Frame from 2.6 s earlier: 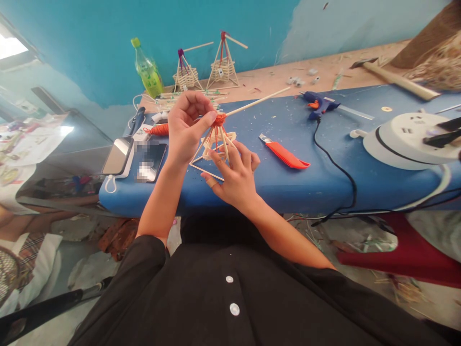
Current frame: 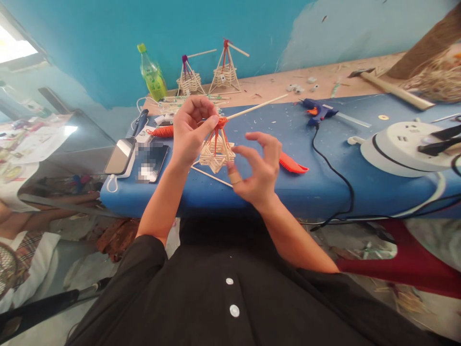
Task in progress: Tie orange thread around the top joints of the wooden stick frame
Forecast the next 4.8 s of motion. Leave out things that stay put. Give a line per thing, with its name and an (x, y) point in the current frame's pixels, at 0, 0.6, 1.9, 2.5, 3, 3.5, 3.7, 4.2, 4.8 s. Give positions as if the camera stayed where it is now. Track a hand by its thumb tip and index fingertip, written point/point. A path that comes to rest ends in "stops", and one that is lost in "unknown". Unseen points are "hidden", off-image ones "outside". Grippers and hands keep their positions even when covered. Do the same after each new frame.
right hand: (227, 162)/(229, 148) (208, 167)/(230, 145) (221, 138)/(219, 138) (221, 142)/(210, 130) (213, 150)/(203, 132) (213, 152)/(207, 138) (219, 160)/(206, 140) (224, 168)/(209, 143) (225, 169)/(203, 129)

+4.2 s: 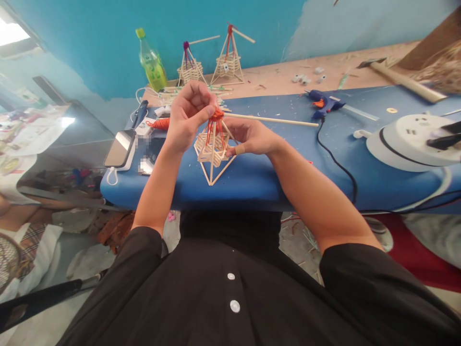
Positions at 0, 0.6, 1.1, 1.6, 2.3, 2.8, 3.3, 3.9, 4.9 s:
wooden stick pyramid frame with orange thread: (215, 145) (215, 145) (215, 144) (215, 144) (211, 147) (213, 152) (210, 153) stops
left hand: (219, 106)/(204, 98) (221, 107)/(205, 98) (222, 109)/(209, 90) (218, 109)/(208, 89) (222, 107)/(206, 94) (222, 110)/(203, 102) (217, 115)/(205, 94) (216, 117)/(205, 90) (212, 116)/(193, 81)
right hand: (226, 161)/(212, 135) (227, 162)/(205, 120) (232, 147)/(235, 118) (234, 141)/(233, 139) (213, 121)/(215, 121) (215, 121)/(217, 119) (212, 118)/(212, 115) (210, 114)/(216, 117) (209, 120)/(207, 120)

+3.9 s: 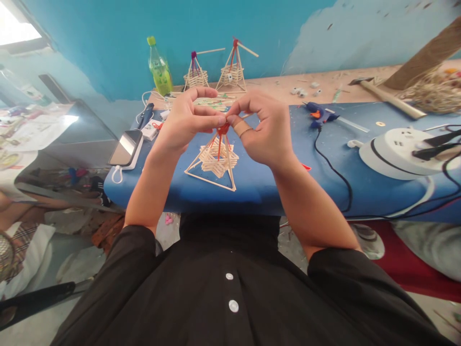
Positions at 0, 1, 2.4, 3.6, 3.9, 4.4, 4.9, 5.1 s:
left hand: (226, 121)/(216, 96) (222, 120)/(205, 87) (225, 127)/(205, 91) (234, 127)/(209, 100) (237, 126)/(207, 95) (232, 128)/(210, 102) (228, 128)/(203, 103) (227, 129)/(202, 109)
right hand: (221, 118)/(226, 121) (220, 123)/(218, 123) (226, 125)/(221, 132) (218, 126)/(233, 131) (224, 123)/(233, 129) (237, 120)/(231, 130) (231, 122)/(228, 128) (228, 125)/(228, 132)

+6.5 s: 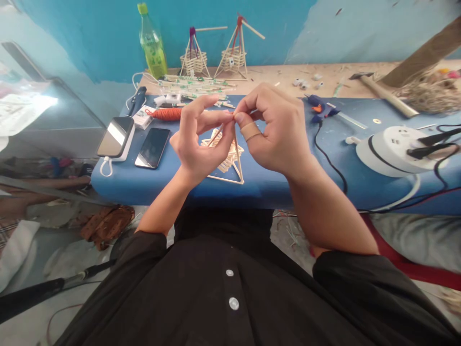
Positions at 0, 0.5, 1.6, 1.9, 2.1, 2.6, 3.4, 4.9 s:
left hand: (235, 126)/(211, 97) (237, 123)/(210, 96) (238, 124)/(211, 96) (239, 121)/(211, 94) (239, 122)/(207, 87) (242, 124)/(212, 97) (239, 124)/(214, 90) (239, 123)/(210, 95)
right hand: (230, 117)/(235, 123) (238, 120)/(232, 120) (236, 118)/(233, 123) (230, 124)/(237, 125) (235, 122)/(239, 126) (235, 120)/(235, 126) (232, 120)/(237, 121) (238, 121)/(248, 119)

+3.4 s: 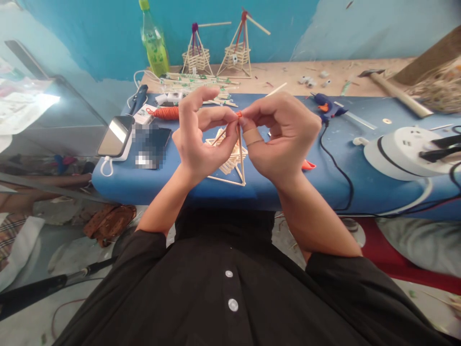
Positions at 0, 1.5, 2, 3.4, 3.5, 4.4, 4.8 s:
left hand: (241, 125)/(216, 90) (241, 124)/(212, 94) (245, 121)/(216, 90) (242, 122)/(213, 91) (243, 126)/(215, 96) (249, 113)/(220, 61) (239, 111)/(224, 62)
right hand: (233, 120)/(239, 122) (240, 121)/(251, 120) (236, 118)/(247, 121) (247, 117)/(240, 127) (246, 117)/(239, 127) (247, 113)/(241, 121) (249, 110)/(249, 117)

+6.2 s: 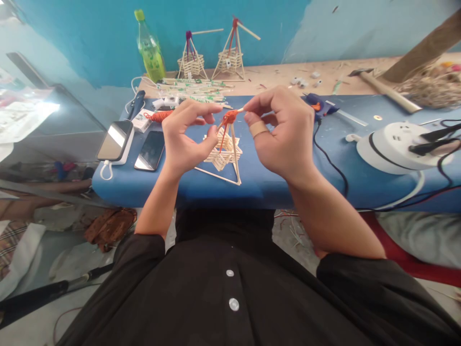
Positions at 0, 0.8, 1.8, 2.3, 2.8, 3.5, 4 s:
left hand: (218, 125)/(222, 109) (221, 164)/(212, 133) (230, 121)/(233, 116) (227, 112)/(225, 115) (236, 109)/(229, 117) (232, 113)/(232, 118) (232, 116)/(231, 118)
right hand: (245, 111)/(243, 117) (226, 162)/(235, 136) (230, 108)/(228, 115) (231, 109)/(230, 120) (237, 117)/(232, 122) (234, 115)/(229, 118) (233, 114)/(234, 122)

